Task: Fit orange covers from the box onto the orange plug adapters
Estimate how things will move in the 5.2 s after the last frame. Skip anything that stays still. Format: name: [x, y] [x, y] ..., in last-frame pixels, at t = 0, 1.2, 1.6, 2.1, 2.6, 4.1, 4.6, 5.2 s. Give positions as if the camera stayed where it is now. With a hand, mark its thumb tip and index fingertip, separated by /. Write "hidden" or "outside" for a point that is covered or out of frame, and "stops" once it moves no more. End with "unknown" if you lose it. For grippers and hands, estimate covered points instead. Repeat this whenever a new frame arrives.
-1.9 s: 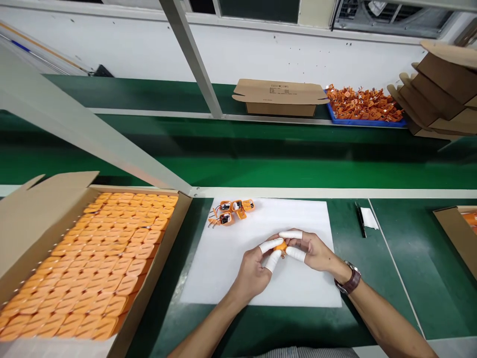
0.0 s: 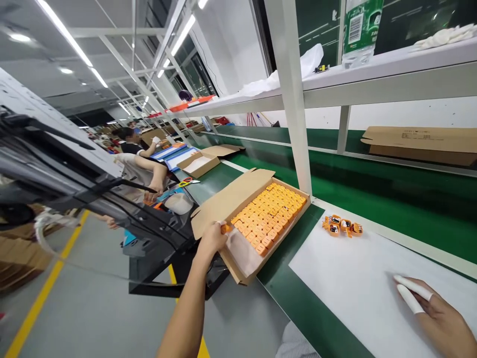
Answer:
orange plug adapter: [356, 229] [356, 229] [356, 229] [356, 229] [359, 232] [395, 276] [393, 279] [396, 281]

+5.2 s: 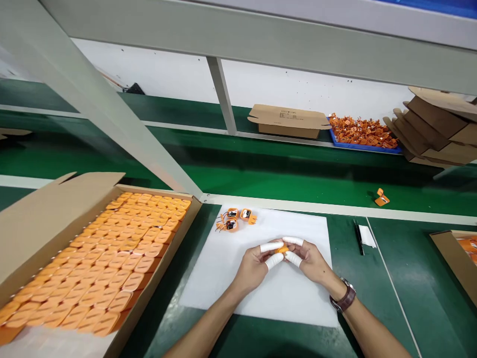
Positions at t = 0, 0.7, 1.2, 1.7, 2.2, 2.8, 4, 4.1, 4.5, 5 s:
orange plug adapter: [283, 250] [283, 251] [283, 249] [281, 252] [275, 245] [248, 251] outside outside outside hidden
orange plug adapter: [382, 199] [382, 199] [382, 199] [382, 199] [382, 199] [382, 199] [382, 199] [382, 199] [382, 199] [280, 191]
left hand: [284, 257]/[285, 245] [284, 257]/[285, 249] [283, 255]/[284, 244] [279, 254]/[283, 244] [278, 253]/[272, 234] [251, 260]/[249, 239] outside outside [236, 276]/[249, 282] [273, 270]/[279, 275]
right hand: [286, 256]/[281, 241] [285, 255]/[281, 239] [289, 256]/[283, 237] [291, 249]/[286, 238] [295, 243]/[288, 236] [296, 247]/[291, 239] unknown

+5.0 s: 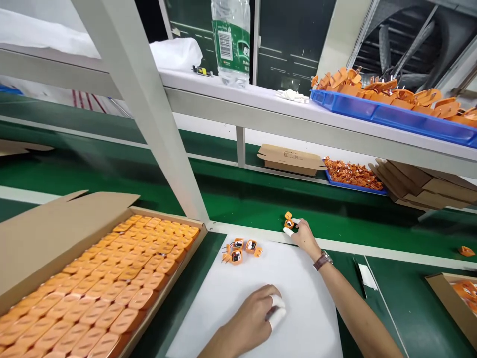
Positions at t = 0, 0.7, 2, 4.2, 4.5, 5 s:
orange plug adapter: [289, 224] [285, 282] [291, 284] hidden [207, 327] [204, 312]
left hand: [279, 310]/[284, 316] [279, 289]/[281, 273] [283, 295]/[286, 280] unknown
right hand: [286, 228]/[290, 223] [290, 288]/[287, 274] [288, 297]/[285, 277] [290, 292]/[287, 301] [278, 288]/[272, 295] [274, 290]/[268, 291]

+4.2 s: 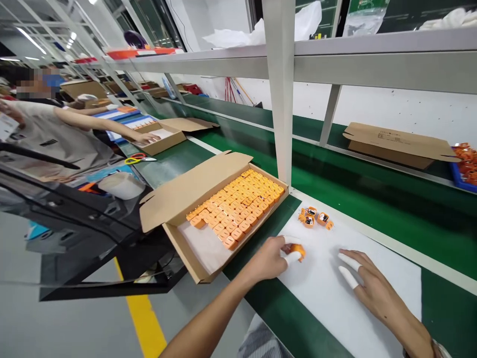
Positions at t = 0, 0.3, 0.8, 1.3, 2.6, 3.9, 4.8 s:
orange plug adapter: hidden [291, 255] [287, 251] [217, 217] hidden hidden hidden
right hand: [357, 279]/[352, 285] [344, 268]/[336, 270] [340, 266]/[333, 264] [351, 279]/[353, 286] [352, 276]/[333, 258] [357, 273]/[360, 257] [356, 281]/[356, 267]

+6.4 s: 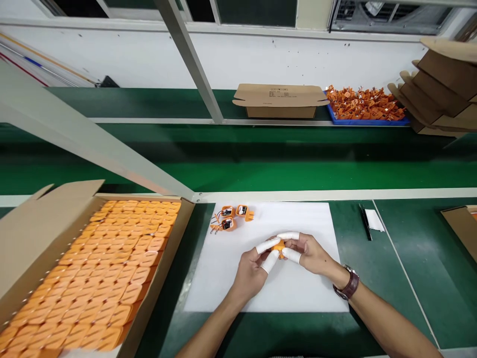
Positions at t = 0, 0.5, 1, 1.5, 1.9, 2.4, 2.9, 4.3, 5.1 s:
orange plug adapter: [279, 247] [279, 244] [282, 237] [275, 248] [268, 257] [266, 253] [263, 259] [281, 241] [280, 252]
right hand: [281, 253]/[275, 239] [284, 254]/[278, 235] [285, 250]/[277, 235] [286, 258]/[277, 237] [284, 258]/[275, 245] [288, 248]/[282, 240] [282, 256]/[273, 251] [285, 254]/[278, 241] [283, 254]/[277, 241]

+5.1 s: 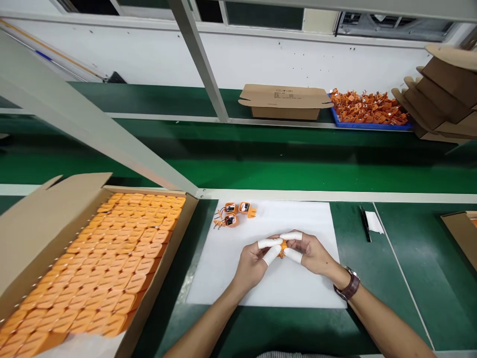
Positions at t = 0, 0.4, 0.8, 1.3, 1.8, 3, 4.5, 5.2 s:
orange plug adapter: [282, 248] [281, 246] [281, 243] [272, 242] [271, 240] [45, 345] hidden hidden
orange plug adapter: [245, 208] [245, 208] [245, 208] [245, 208] [245, 208] [245, 208] [259, 210] [288, 246]
left hand: [282, 250]/[283, 245] [278, 246]/[282, 239] [280, 250]/[281, 237] [276, 248]/[274, 231] [272, 248]/[269, 230] [52, 352]/[44, 340] [246, 222]/[260, 219] [291, 256]/[292, 247]
right hand: [284, 252]/[278, 239] [287, 249]/[281, 236] [287, 249]/[281, 235] [289, 243]/[282, 234] [294, 241]/[285, 235] [306, 245]/[294, 233] [295, 246]/[289, 240] [291, 252]/[285, 242]

